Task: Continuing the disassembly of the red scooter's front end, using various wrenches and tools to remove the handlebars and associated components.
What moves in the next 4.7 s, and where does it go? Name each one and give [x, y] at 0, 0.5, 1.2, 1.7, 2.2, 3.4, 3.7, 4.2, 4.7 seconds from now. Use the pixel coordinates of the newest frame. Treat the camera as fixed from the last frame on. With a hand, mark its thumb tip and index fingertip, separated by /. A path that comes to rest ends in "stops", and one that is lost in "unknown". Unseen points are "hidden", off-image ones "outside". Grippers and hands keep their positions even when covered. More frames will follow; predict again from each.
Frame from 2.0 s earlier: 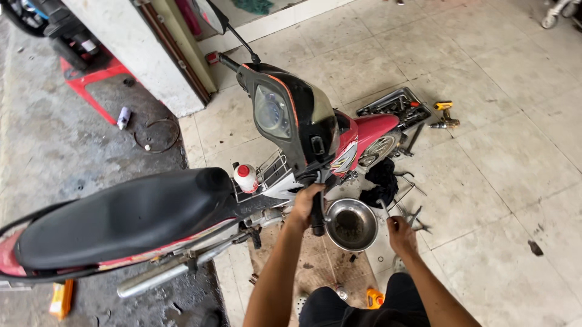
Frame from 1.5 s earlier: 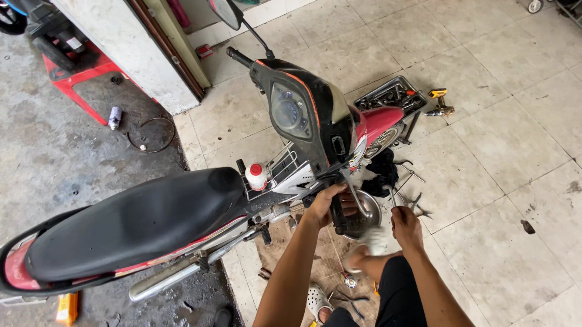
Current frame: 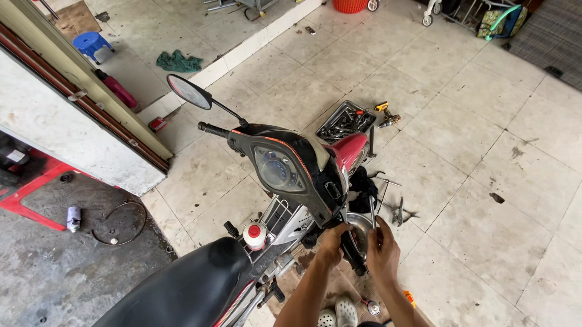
L-shaped silver socket wrench: [374, 216] [362, 213] [356, 236] [324, 158] [330, 151] [332, 157] stops
left hand: [352, 231]/[352, 233] [357, 218]/[358, 238] [350, 219]/[341, 237] [326, 166]/[319, 171] [339, 156]/[331, 153] [340, 162]/[331, 158] stops
right hand: [373, 234]/[380, 221] [365, 235]/[372, 221] [352, 243]/[357, 231] [344, 227]/[373, 200] [354, 209]/[367, 197] [346, 222]/[371, 220] [352, 226]/[375, 220] [357, 229]/[369, 216] [351, 228]/[374, 206]

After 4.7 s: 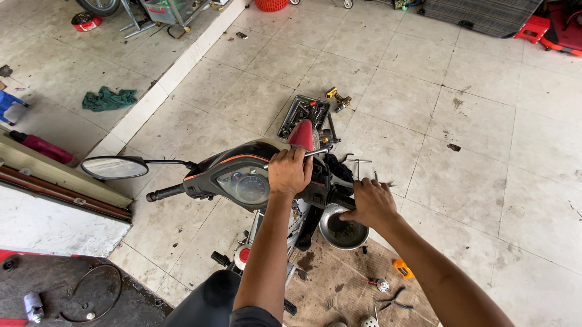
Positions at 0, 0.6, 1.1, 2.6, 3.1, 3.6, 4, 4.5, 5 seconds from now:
L-shaped silver socket wrench: [305, 155] [305, 160] [307, 166] [402, 235] [392, 214] [392, 198] [395, 191] [387, 173] [381, 191]
black scooter handlebar with speedometer and headlight: [255, 174] [254, 176] [256, 175] [272, 178] [272, 178] [269, 178] [267, 178] [263, 171] [265, 173]
left hand: [310, 161]/[302, 160] [313, 165]/[304, 164] [316, 171]/[307, 170] [325, 241]/[340, 236] [344, 227]/[353, 225] [347, 220]/[355, 223] [348, 221]/[354, 224] [345, 211]/[356, 211] [348, 211]/[359, 204]
right hand: [343, 221]/[358, 191] [343, 230]/[359, 205] [334, 236]/[358, 213] [403, 225]/[398, 236] [389, 207]/[385, 215] [390, 190]/[384, 193] [392, 185]/[388, 187] [381, 170]/[381, 174] [374, 187]/[374, 189]

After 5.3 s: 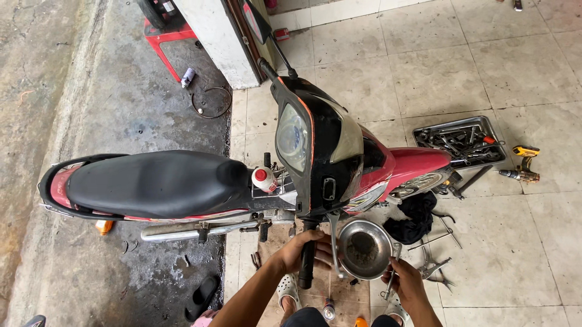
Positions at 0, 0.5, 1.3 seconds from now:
L-shaped silver socket wrench: [393, 272] [397, 280] [424, 283]
left hand: [322, 239]/[342, 250] [320, 244]/[334, 240] [330, 258]/[290, 234]
right hand: [391, 261]/[388, 267] [396, 270]/[394, 275] [419, 277]/[418, 281]

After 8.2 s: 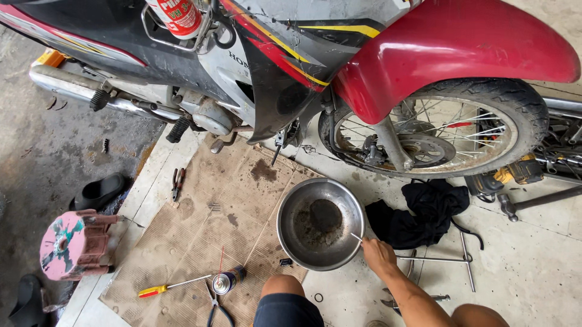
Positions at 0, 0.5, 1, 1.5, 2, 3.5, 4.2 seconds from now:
L-shaped silver socket wrench: [364, 242] [380, 255] [365, 268] stops
right hand: [365, 247]/[366, 250] [379, 260]/[371, 269] [377, 272]/[376, 276] [427, 271]/[414, 266] [304, 141]/[296, 150] outside/[41, 108] outside/[23, 89]

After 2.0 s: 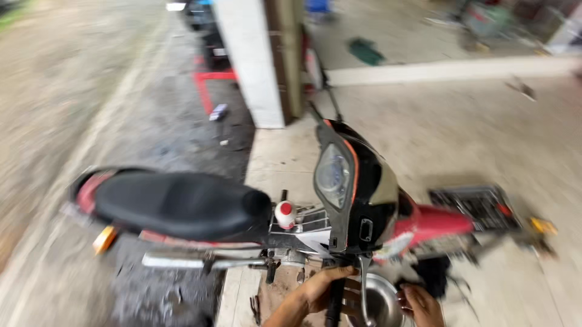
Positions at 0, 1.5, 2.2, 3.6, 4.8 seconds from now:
black scooter handlebar with speedometer and headlight: [356, 180] [349, 186] stops
left hand: [354, 278]/[361, 283] [344, 281]/[338, 285] [353, 272]/[341, 291] [364, 276]/[351, 292] [368, 277]/[354, 291]
right hand: [407, 294]/[400, 295] [350, 320]/[349, 318] [352, 317]/[344, 314] [368, 323]/[361, 315] [371, 312]/outside

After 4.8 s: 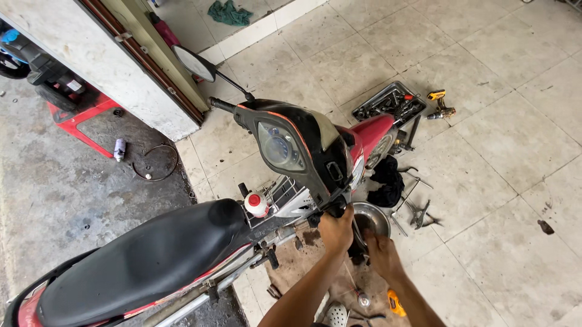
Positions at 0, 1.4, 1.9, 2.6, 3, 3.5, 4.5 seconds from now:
black scooter handlebar with speedometer and headlight: [297, 145] [291, 141] stops
left hand: [353, 212]/[349, 229] [362, 202]/[361, 221] [324, 134]/[319, 138] [326, 135]/[325, 135] stops
right hand: [369, 236]/[368, 253] [379, 188]/[391, 182] [382, 184]/[387, 183] [374, 203]/[390, 190] [368, 206]/[387, 183] [367, 206]/[387, 182] [363, 204]/[382, 173]

